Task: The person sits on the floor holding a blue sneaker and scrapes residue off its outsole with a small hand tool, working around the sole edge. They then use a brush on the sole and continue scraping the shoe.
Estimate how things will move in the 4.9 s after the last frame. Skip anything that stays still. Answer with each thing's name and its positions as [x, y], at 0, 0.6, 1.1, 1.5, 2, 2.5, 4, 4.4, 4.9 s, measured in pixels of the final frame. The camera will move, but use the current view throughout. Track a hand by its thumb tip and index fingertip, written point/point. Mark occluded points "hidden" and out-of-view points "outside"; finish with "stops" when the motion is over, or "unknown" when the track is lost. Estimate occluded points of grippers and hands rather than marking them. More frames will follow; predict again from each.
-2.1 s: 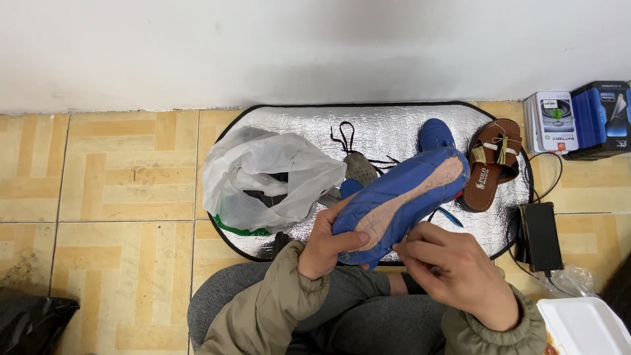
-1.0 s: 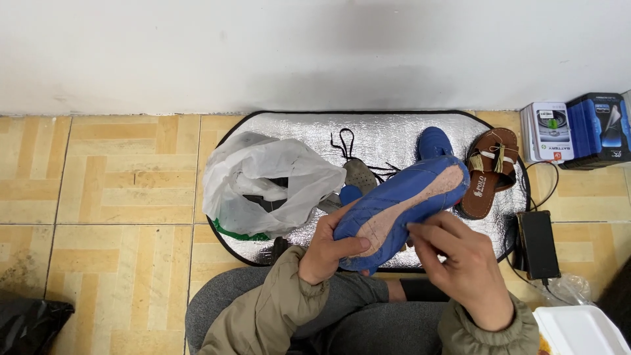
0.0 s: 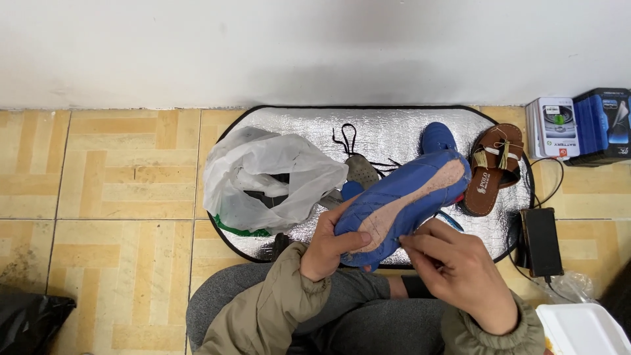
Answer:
small metal scraping tool: [398, 239] [396, 249] [401, 234] [400, 238] [404, 235] [401, 243] [400, 253] stops
right hand: [408, 254]/[401, 246] [410, 262]/[397, 255] [412, 249]/[406, 241] [413, 253]/[404, 244] [415, 248]/[408, 240] [410, 257]/[406, 252] [414, 267]/[402, 260] [415, 259]/[407, 253] [416, 264]/[403, 255]

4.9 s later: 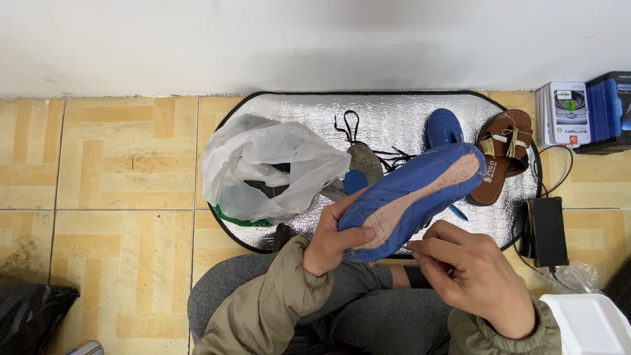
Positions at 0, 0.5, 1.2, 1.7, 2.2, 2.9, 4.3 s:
blue sneaker with exposed tan underside: [411, 201] [410, 200] [407, 198] [407, 200] [408, 200] [407, 199] [389, 173]
small metal scraping tool: [407, 245] [405, 246] [405, 241] [403, 247] [404, 239] [405, 240] [396, 233]
left hand: [369, 235]/[377, 191] [370, 236]/[376, 190] [368, 236]/[374, 190] [368, 237]/[375, 191] [371, 237]/[376, 192] [369, 234]/[374, 190] [363, 223]/[359, 175]
right hand: [422, 260]/[408, 250] [417, 258]/[408, 253] [415, 254]/[408, 248] [414, 259]/[404, 251] [418, 252]/[409, 242] [413, 256]/[407, 251] [401, 246]/[400, 239]

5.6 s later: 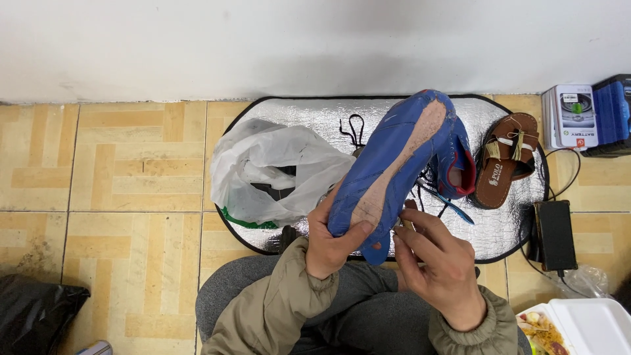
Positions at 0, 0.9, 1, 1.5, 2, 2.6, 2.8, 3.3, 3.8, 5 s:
blue sneaker with exposed tan underside: [391, 171] [389, 170] [385, 169] [384, 169] [382, 169] [384, 173] [384, 175] [394, 184] [393, 187] [397, 198]
small metal scraping tool: [394, 228] [395, 224] [384, 232] [384, 230] [386, 228] [386, 230] [390, 227] [431, 215] [437, 207] [448, 204]
left hand: [365, 228]/[357, 178] [362, 224]/[354, 179] [361, 224]/[351, 175] [360, 223]/[352, 175] [362, 223]/[351, 175] [362, 224]/[352, 176] [362, 226]/[355, 176] [354, 227]/[359, 191] [348, 222]/[358, 192] [350, 232]/[362, 199]
right hand: [399, 241]/[397, 231] [398, 236]/[396, 226] [389, 242]/[388, 235] [389, 242]/[388, 233] [389, 239]/[389, 233] [391, 240]/[389, 233] [393, 239]/[392, 230] [434, 222]/[434, 209] [443, 220]/[444, 213] [455, 217]/[455, 211]

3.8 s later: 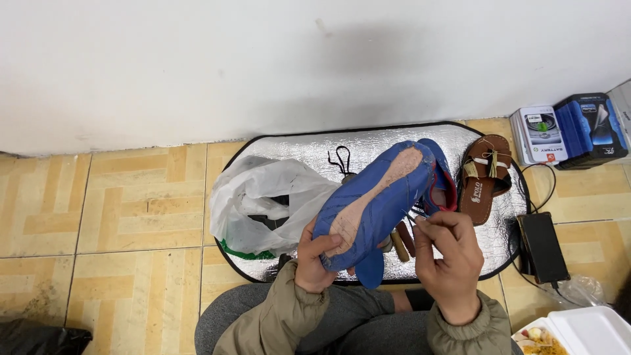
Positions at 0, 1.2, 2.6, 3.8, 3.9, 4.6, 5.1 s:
blue sneaker with exposed tan underside: [375, 204] [379, 214] [386, 224] [404, 222] [405, 224] [362, 256] [359, 254]
small metal scraping tool: [412, 219] [420, 215] [446, 210] hidden hidden hidden [381, 238]
left hand: [337, 239]/[345, 211] [339, 248]/[347, 217] [351, 261]/[357, 217] [379, 273]/[387, 243] [383, 279]/[388, 242] [371, 253]/[359, 214] [368, 247]/[354, 215]
right hand: [419, 230]/[418, 224] [427, 227]/[426, 221] [451, 226]/[449, 214] [437, 216]/[429, 198] [438, 218]/[425, 206] [382, 250]/[401, 201] [390, 246]/[388, 245]

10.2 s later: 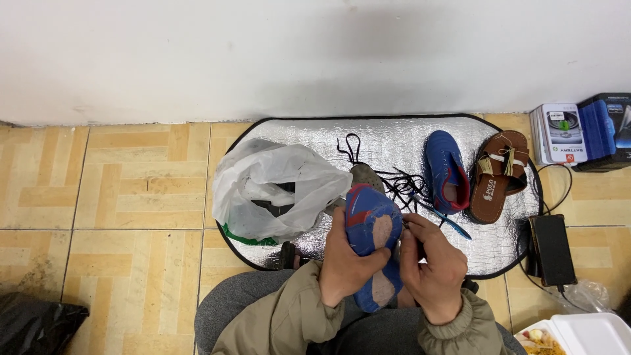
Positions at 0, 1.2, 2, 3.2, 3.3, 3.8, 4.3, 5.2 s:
blue sneaker with exposed tan underside: [374, 245] [373, 243] [374, 242] [371, 238] [371, 238] [375, 237] [377, 234] [383, 236]
small metal scraping tool: [405, 226] [402, 231] [398, 235] [397, 237] [396, 237] [409, 233] [398, 240] [389, 243]
left hand: [385, 251]/[369, 212] [384, 250]/[368, 213] [386, 249]/[368, 217] [387, 249]/[366, 218] [388, 251]/[365, 215] [387, 246]/[354, 207] [388, 254]/[364, 211] [391, 265]/[378, 220]
right hand: [409, 233]/[410, 227] [405, 239]/[406, 232] [399, 241]/[401, 235] [397, 244]/[400, 236] [398, 242]/[400, 236] [411, 239]/[415, 232] [400, 248]/[403, 241] [397, 256]/[393, 243]

